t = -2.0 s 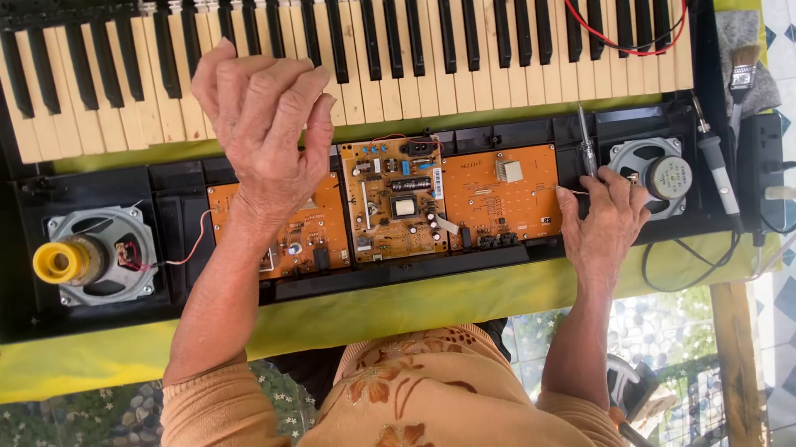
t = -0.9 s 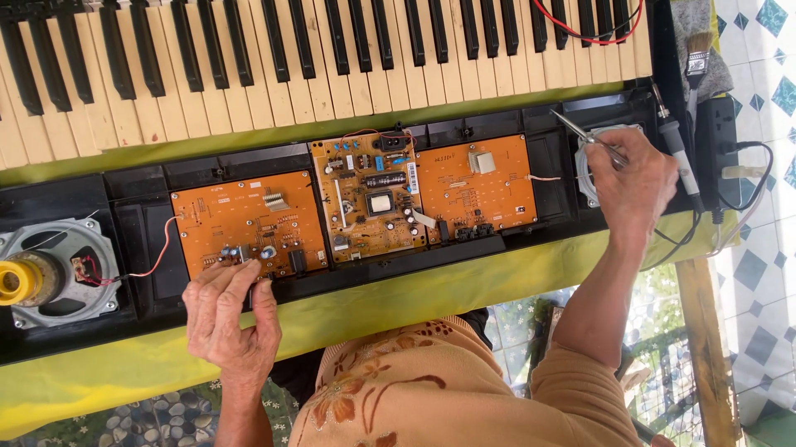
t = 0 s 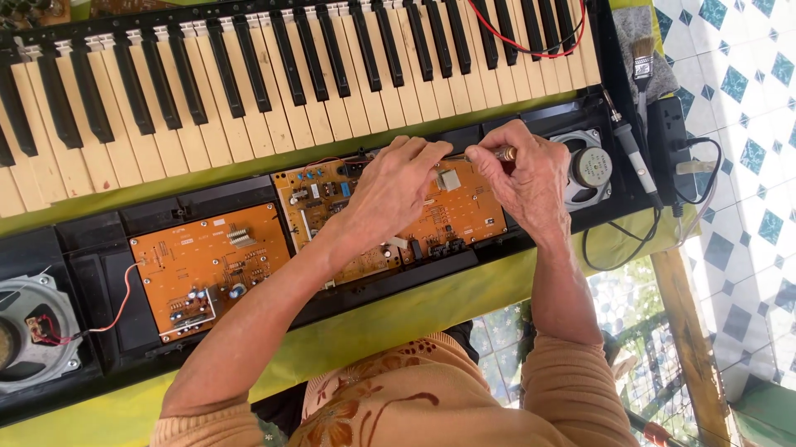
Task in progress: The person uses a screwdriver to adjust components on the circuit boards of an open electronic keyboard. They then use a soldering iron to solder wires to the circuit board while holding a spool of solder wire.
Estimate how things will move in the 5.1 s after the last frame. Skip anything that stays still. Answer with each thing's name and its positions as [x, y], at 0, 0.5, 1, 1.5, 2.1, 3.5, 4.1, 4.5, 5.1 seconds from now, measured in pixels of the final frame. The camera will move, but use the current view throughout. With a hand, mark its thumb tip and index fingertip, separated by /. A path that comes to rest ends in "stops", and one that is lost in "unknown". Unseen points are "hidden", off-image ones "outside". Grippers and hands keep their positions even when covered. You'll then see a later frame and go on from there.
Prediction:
screwdriver with clear handle: [483, 155] [476, 153] [473, 146] [474, 144] [453, 171] [534, 157] [531, 170] [522, 172] [524, 160]
left hand: [427, 173]/[448, 150] [441, 159]/[432, 166] [465, 162]/[449, 163] [465, 165]/[455, 159] [381, 201]/[371, 187] [246, 295]/[226, 274] [245, 293]/[225, 276] [246, 292]/[228, 280] [244, 290]/[228, 282]
right hand: [470, 143]/[484, 146] [462, 140]/[476, 149] [453, 144]/[473, 129] [472, 137]/[482, 130] [457, 165]/[468, 152] [548, 141]/[568, 142] [539, 159]/[553, 157] [519, 169]/[521, 165] [529, 158]/[531, 152]

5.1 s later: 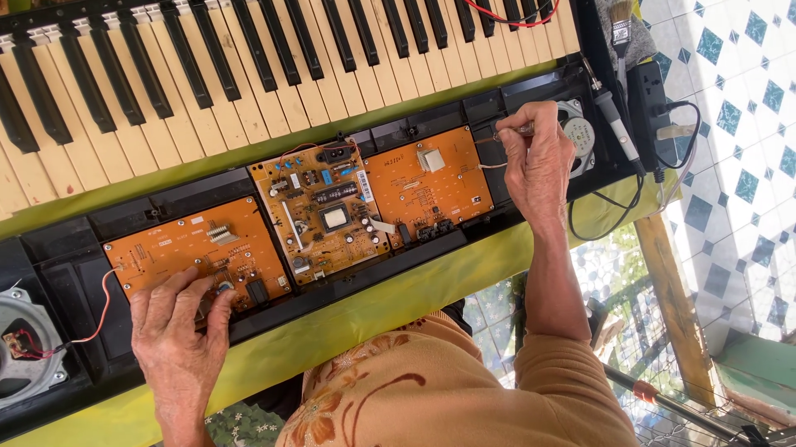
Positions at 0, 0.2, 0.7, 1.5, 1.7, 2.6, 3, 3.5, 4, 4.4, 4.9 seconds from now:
screwdriver with clear handle: [507, 134] [508, 135] [510, 138] [521, 126] [509, 137] [510, 156] [540, 132] [527, 147] [518, 152] [512, 151] [455, 142]
right hand: [512, 132]/[513, 125] [513, 133]/[518, 126] [515, 126]/[524, 127] [530, 105]/[549, 107] [516, 121]/[530, 123] [512, 151]/[526, 156] [549, 119]/[562, 123] [530, 138]/[546, 130] [516, 145]/[529, 138] [521, 150]/[539, 145] [455, 140]/[468, 131]

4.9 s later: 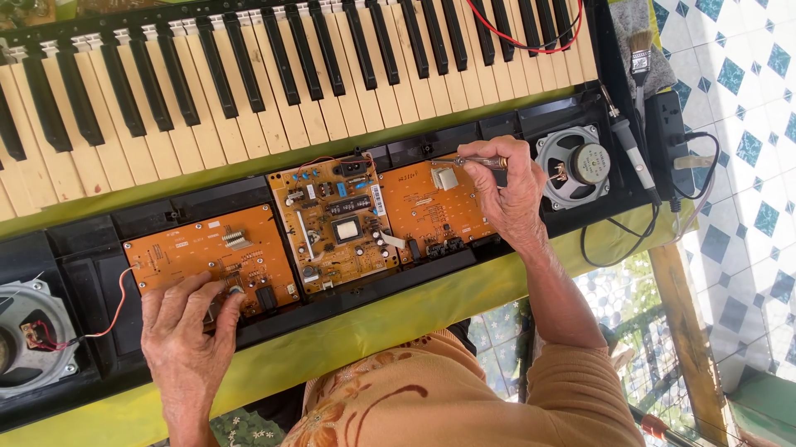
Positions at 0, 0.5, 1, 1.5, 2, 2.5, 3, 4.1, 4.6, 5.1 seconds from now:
screwdriver with clear handle: [470, 161] [454, 143] [487, 159] [478, 152] [490, 146] [482, 155] [482, 154] [492, 144] [485, 150] [482, 150]
left hand: [239, 291]/[222, 284] [239, 292]/[220, 287] [236, 286]/[217, 282] [440, 246]/[418, 202] [432, 228]/[417, 188] [429, 223]/[417, 189] [426, 220]/[418, 187] stops
right hand: [470, 160]/[484, 151] [453, 134]/[467, 125] [491, 149]/[507, 140] [475, 144]/[491, 142] [494, 135]/[512, 134] [489, 144]/[506, 144] [488, 143]/[506, 145] [494, 135]/[517, 128] [488, 138]/[508, 135] [482, 138]/[505, 136]

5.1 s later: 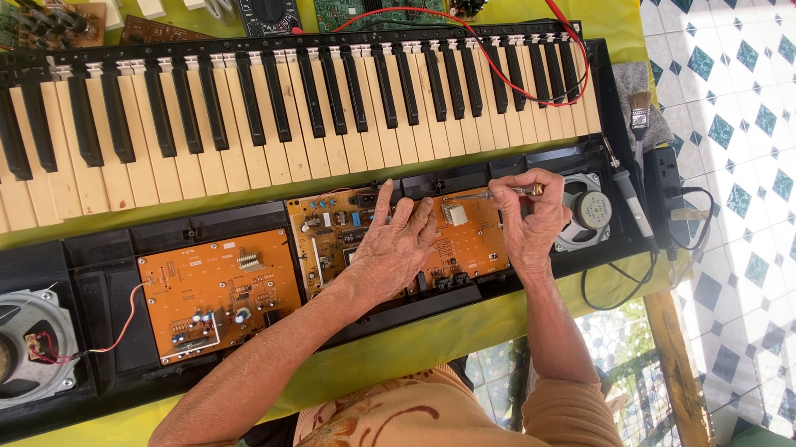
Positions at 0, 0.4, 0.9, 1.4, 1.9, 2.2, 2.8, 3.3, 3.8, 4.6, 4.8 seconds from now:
screwdriver with clear handle: [496, 194] [483, 194] [473, 191] [478, 186] [462, 196] [465, 190] [456, 184] [470, 186] [454, 190] [464, 188] [468, 185]
left hand: [431, 253]/[428, 223] [442, 228]/[438, 209] [468, 201]/[458, 194] [476, 192]/[458, 185] [476, 206]/[459, 192] [474, 206]/[460, 190] [470, 202]/[460, 199] [478, 206]/[460, 200] [468, 204]/[447, 200] [453, 186]/[448, 195] [415, 203]/[411, 196]
right hand: [496, 182]/[518, 182] [473, 188]/[500, 185] [463, 191]/[477, 185] [468, 189]/[480, 175] [468, 191]/[471, 197] [478, 181]/[497, 189] [476, 191]/[492, 186] [478, 188]/[511, 190] [469, 192]/[485, 194] [476, 195]/[478, 190] [473, 187]/[485, 185]

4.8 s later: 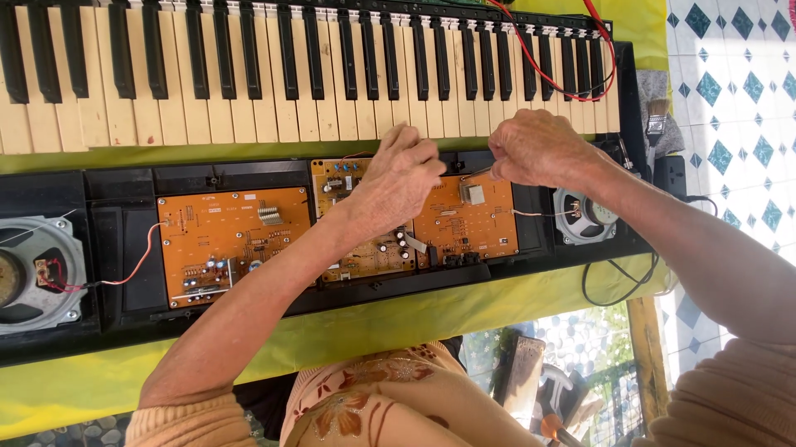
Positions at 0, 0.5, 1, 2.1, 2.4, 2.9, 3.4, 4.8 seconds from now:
screwdriver with clear handle: [493, 168] [505, 179] [520, 192] [319, 242] [328, 234] [335, 235] [332, 240] [331, 232]
left hand: [438, 181]/[435, 173] [397, 194]/[404, 190] [354, 144]/[361, 139] [102, 302]/[74, 284] [49, 327]/outside outside outside outside
right hand: [498, 170]/[510, 169] [498, 194]/[504, 191] [513, 199]/[527, 189] [343, 266]/[326, 266] [345, 260]/[332, 258] [341, 252]/[337, 249] [339, 256]/[333, 254] [338, 256]/[326, 249]

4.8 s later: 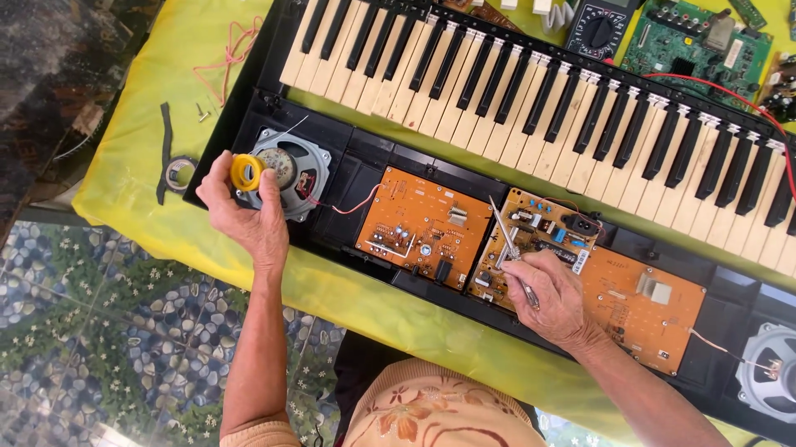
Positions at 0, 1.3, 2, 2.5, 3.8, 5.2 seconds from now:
screwdriver with clear handle: [514, 251] [504, 283] [535, 249] [533, 257] [558, 270] [536, 310]
yellow spool of solder wire: [246, 173] [249, 172] [375, 223] [404, 238] [425, 255] [485, 305]
left hand: [268, 168]/[224, 154] [262, 165]/[231, 158] [380, 233]/[370, 228] [413, 249]/[403, 250] [434, 272]/[427, 257] [471, 313]/[475, 309]
right hand: [508, 274]/[504, 262] [495, 299]/[489, 288] [496, 237]/[490, 213] [487, 234]/[482, 225] [523, 248]/[524, 244] [483, 319]/[481, 285]

